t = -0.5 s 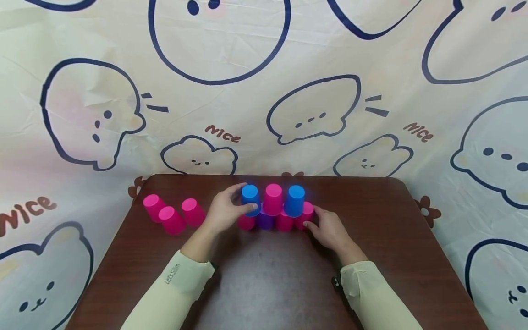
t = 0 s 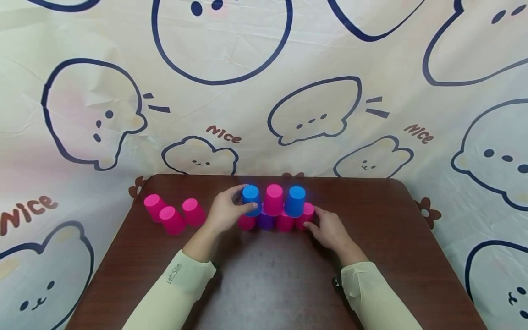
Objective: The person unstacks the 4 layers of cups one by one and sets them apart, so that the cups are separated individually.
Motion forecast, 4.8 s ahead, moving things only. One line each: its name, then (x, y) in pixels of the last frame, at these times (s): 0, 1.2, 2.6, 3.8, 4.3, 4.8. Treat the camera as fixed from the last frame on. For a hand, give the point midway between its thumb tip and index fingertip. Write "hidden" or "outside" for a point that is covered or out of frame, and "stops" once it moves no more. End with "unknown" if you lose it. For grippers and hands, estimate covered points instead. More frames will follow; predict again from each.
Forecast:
blue plastic cup: (252, 199) (236, 199) (214, 208) (199, 223) (192, 225) (183, 229)
left hand: (247, 195) (230, 194) (207, 202) (191, 216) (184, 219) (173, 222)

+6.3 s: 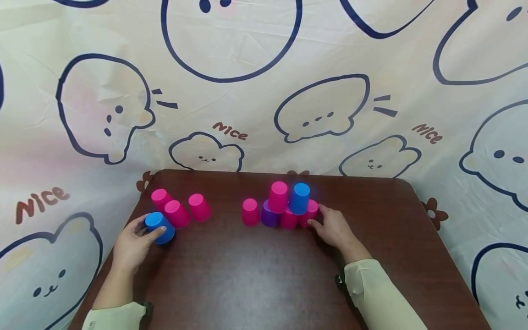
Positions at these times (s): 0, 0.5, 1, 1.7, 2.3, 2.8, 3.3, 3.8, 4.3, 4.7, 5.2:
left hand: (149, 220) (145, 220) (144, 220) (143, 220) (143, 205) (167, 200) (194, 196) (223, 188) (255, 185) (270, 189) (276, 191)

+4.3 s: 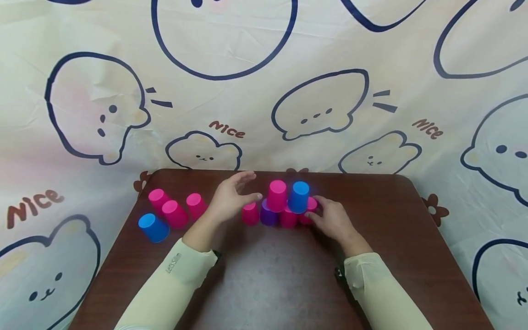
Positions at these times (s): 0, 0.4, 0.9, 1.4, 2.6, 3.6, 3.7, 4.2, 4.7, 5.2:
pink plastic cup: (276, 195) (276, 195) (277, 195) (277, 195) (257, 190) (222, 197) (220, 198) (210, 207) (199, 215) (190, 221)
left hand: (253, 184) (268, 188) (274, 189) (274, 188) (253, 183) (216, 189) (213, 190) (202, 198) (190, 206) (182, 213)

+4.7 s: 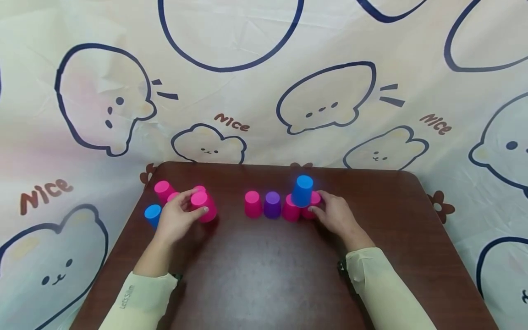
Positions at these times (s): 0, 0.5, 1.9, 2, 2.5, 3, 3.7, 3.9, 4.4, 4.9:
pink plastic cup: (204, 206) (193, 212) (193, 215) (193, 215) (194, 215) (200, 215) stops
left hand: (195, 198) (187, 204) (184, 207) (184, 207) (183, 205) (182, 197) (208, 181) (220, 179) (243, 176) (270, 179)

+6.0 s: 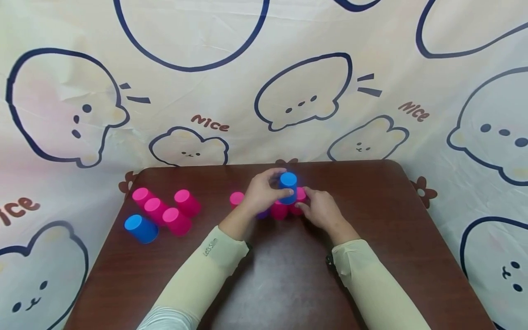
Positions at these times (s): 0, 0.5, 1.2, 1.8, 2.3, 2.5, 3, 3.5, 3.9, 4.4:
blue plastic cup: (288, 188) (286, 187) (266, 186) (239, 189) (221, 198) (217, 201) (208, 209) (200, 215) (197, 220) (191, 220)
left hand: (284, 181) (282, 181) (260, 179) (232, 180) (214, 187) (209, 191) (202, 197) (195, 204) (192, 207) (187, 208)

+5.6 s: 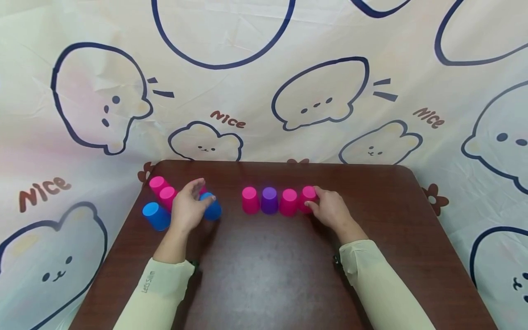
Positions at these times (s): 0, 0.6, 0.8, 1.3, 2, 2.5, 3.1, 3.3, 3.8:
left hand: (202, 188) (221, 185) (226, 184) (236, 183) (246, 186) (249, 190) (248, 193) stops

